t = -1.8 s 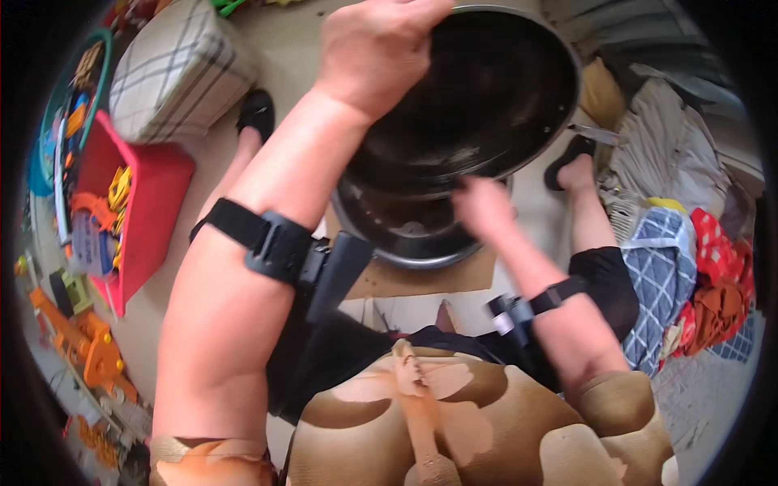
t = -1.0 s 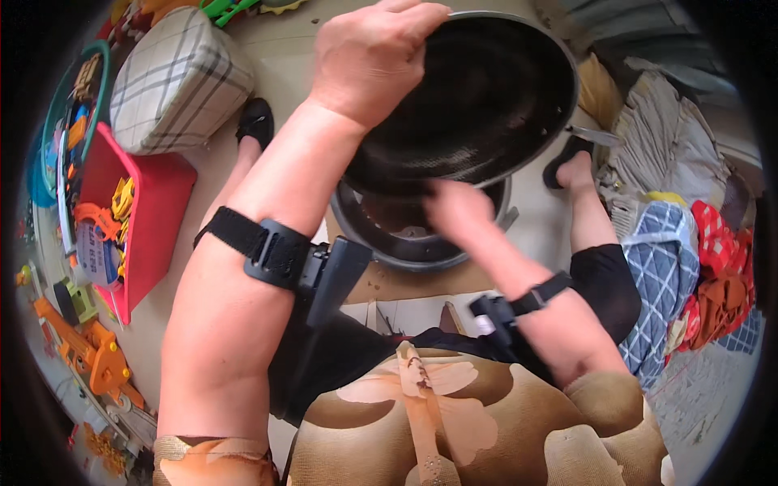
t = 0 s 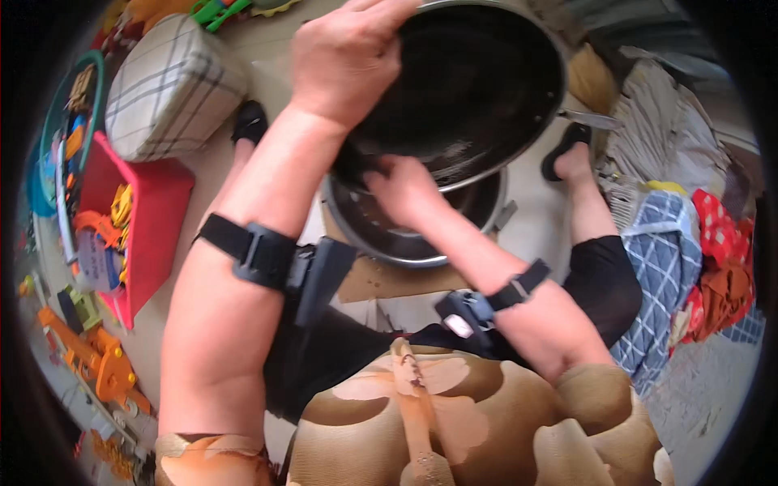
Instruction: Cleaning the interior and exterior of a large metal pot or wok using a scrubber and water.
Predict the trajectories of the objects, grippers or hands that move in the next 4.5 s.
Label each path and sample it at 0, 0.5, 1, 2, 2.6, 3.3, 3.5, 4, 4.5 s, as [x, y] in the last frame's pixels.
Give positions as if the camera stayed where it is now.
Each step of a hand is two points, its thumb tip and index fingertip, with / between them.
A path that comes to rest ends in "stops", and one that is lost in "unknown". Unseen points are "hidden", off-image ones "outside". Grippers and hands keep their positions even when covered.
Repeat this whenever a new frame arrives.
large black wok: [450, 97] [440, 98] [444, 100] [442, 104] [438, 105] [459, 106] [490, 115] [545, 99] [541, 32]
dark scrubbing sponge: [371, 168] [421, 181] [451, 179] [482, 163] [480, 162] [570, 141] [658, 124] [682, 86] hidden
left hand: [391, 19]/[421, 5] [384, 18]/[415, 2] [386, 18]/[416, 2] [395, 25]/[423, 10] [384, 18]/[410, 5] [411, 25]/[449, 7] [448, 31]/[505, 14] unknown
right hand: [367, 175]/[370, 167] [424, 190]/[425, 181] [452, 192]/[453, 183] [480, 173]/[480, 163] [483, 172]/[482, 164] [568, 136]/[565, 120] [629, 116]/[641, 96] [652, 82]/[661, 45] unknown

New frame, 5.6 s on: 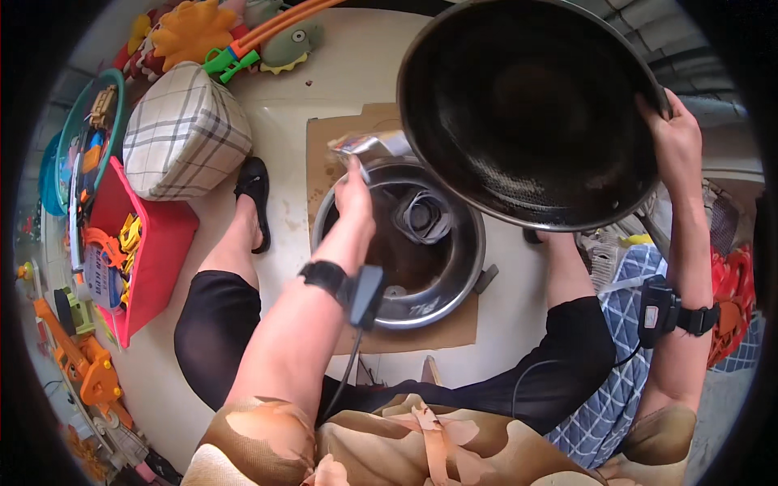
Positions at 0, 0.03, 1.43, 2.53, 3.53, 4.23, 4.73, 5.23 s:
large black wok: [532, 112] [530, 109] [406, 213] [419, 217] [429, 203] [415, 226] [418, 207] [407, 244]
dark scrubbing sponge: [658, 101] [655, 98] [448, 177] [457, 178] [475, 164] [475, 187] [476, 174] [451, 200]
clear plastic measuring cup: [421, 216] [421, 216] [332, 256] [336, 248] [330, 256] [334, 267] [326, 261] [333, 268]
flattened printed toy box: [371, 146] [362, 150] [330, 167] stops
left hand: [354, 157]/[353, 177] [364, 166]/[356, 182] [299, 249]/[306, 235] [295, 236]/[300, 214] [289, 236]/[293, 210] [299, 242]/[306, 217] [290, 241]/[293, 216] [300, 245]/[306, 221]
right hand: [639, 93]/[638, 92] [636, 93]/[635, 91] [467, 180]/[460, 174] [475, 184]/[468, 176] [494, 171]/[481, 162] [492, 192]/[481, 179] [489, 172]/[473, 161] [468, 204]/[456, 192]

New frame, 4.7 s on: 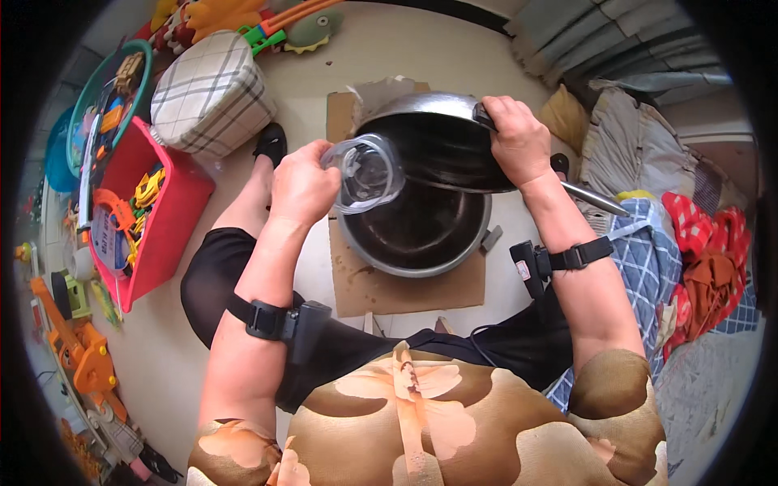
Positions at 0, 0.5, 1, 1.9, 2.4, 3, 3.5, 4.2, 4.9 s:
large black wok: [438, 143] [424, 186] [436, 132] [435, 165] [441, 129] [419, 191] [458, 144] [491, 153] [505, 161]
dark scrubbing sponge: [484, 117] [462, 147] [501, 113] [496, 134] [502, 103] [447, 142] [512, 91] [564, 106] [575, 123]
clear plastic measuring cup: [366, 174] [372, 182] [364, 184] [374, 190] [362, 197] [360, 190] [356, 191] [359, 171] [396, 168]
left hand: [326, 168]/[329, 151] [335, 173]/[340, 156] [328, 177]/[332, 158] [336, 182]/[339, 164] [327, 189]/[331, 171] [323, 182]/[325, 167] [319, 185]/[322, 171] [334, 169]/[330, 151] [384, 166]/[369, 148]
right hand: [494, 116]/[482, 106] [476, 151]/[466, 140] [511, 115]/[500, 97] [499, 142]/[492, 123] [512, 106]/[502, 87] [460, 147]/[446, 134] [520, 104]/[505, 82] [567, 122]/[561, 97] [574, 137]/[571, 118]

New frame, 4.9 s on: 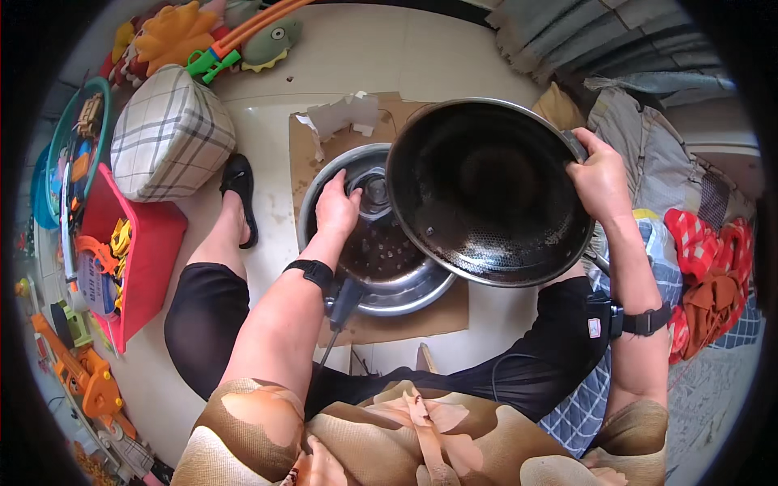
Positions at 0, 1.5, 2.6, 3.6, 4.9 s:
large black wok: [490, 192] [515, 181] [515, 170] [498, 173] [520, 179]
dark scrubbing sponge: [575, 146] [613, 146] [617, 138] [599, 132] [621, 155]
clear plastic measuring cup: [372, 192] [387, 207] hidden hidden hidden
flattened printed toy box: [339, 118] [344, 169] [375, 198] [382, 206] [393, 203]
left hand: [359, 191]/[343, 171] [361, 219]/[342, 179] [380, 264]/[382, 250] [381, 272]/[386, 264] [401, 221]/[384, 221]
right hand: [573, 163]/[570, 138] [605, 162]/[609, 131] [603, 151]/[612, 122] [590, 147]/[591, 120] [608, 167]/[617, 141]

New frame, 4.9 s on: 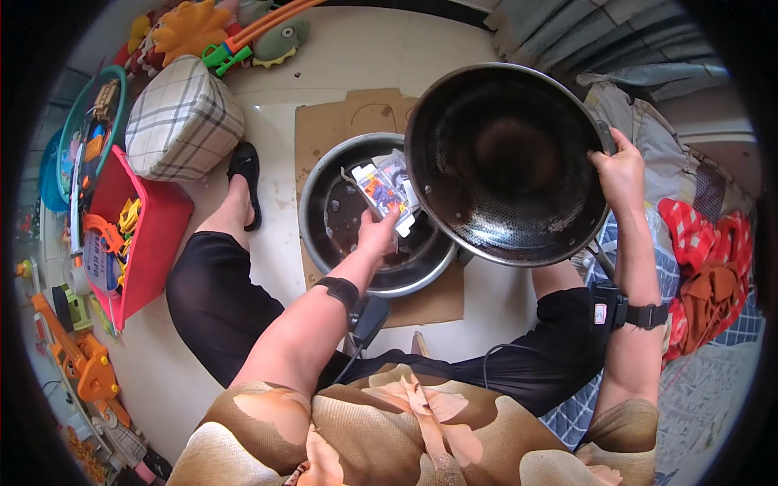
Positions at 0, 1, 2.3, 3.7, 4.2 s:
large black wok: [508, 164] [508, 167] [509, 168] [436, 154] [365, 133]
dark scrubbing sponge: [605, 139] [606, 137] [611, 136] [551, 29] outside
flattened printed toy box: [388, 190] [397, 192] [392, 194] hidden [353, 259]
left hand: [395, 207]/[380, 209] [396, 215]/[370, 199] [389, 205]/[363, 192] [319, 106]/[322, 90] [238, 115]/[247, 102]
right hand: [593, 149]/[602, 126] [591, 148]/[600, 122] [597, 149]/[602, 125] [542, 68]/[526, 44] [454, 19]/[438, 3]

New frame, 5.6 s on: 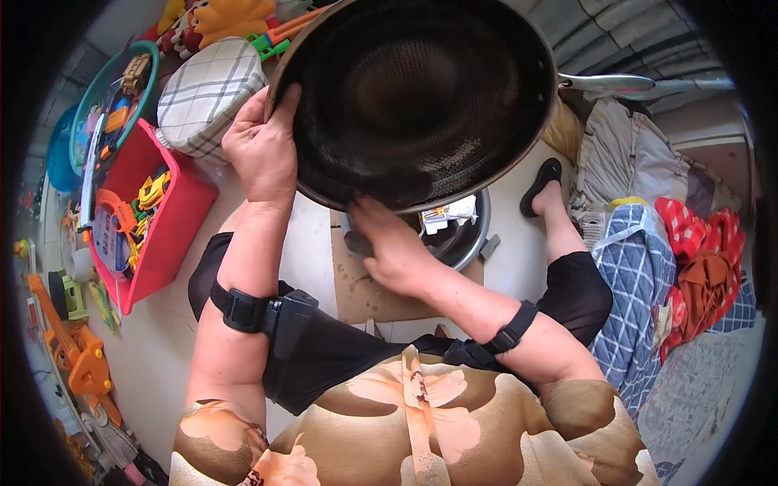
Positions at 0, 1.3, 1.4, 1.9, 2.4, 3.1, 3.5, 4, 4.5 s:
large black wok: [413, 100] [393, 96] [397, 95] [428, 114] [428, 112] [384, 88] [377, 84] [449, 116] [460, 149]
dark scrubbing sponge: [359, 241] [457, 215] [494, 195] [511, 182] [500, 183] [483, 183] [470, 196] [518, 197] [522, 198]
flattened printed toy box: [447, 214] [447, 214] [447, 214] [447, 214] [447, 214] [455, 191] [445, 193] [450, 212] hidden
left hand: [293, 89]/[286, 78] [271, 92]/[264, 83] [273, 92]/[265, 81] [298, 117]/[288, 86] [299, 106]/[294, 78] [258, 58]/[250, 40] [268, 48]/[257, 34] [358, 73]/[351, 61] [412, 93]/[407, 87]
right hand: [372, 251]/[361, 204] [445, 228]/[443, 212] [477, 196]/[478, 186] [483, 178]/[480, 168] [478, 184]/[474, 169] [472, 184]/[480, 165] [459, 199]/[472, 184] [508, 184]/[506, 173] [509, 194]/[508, 190]

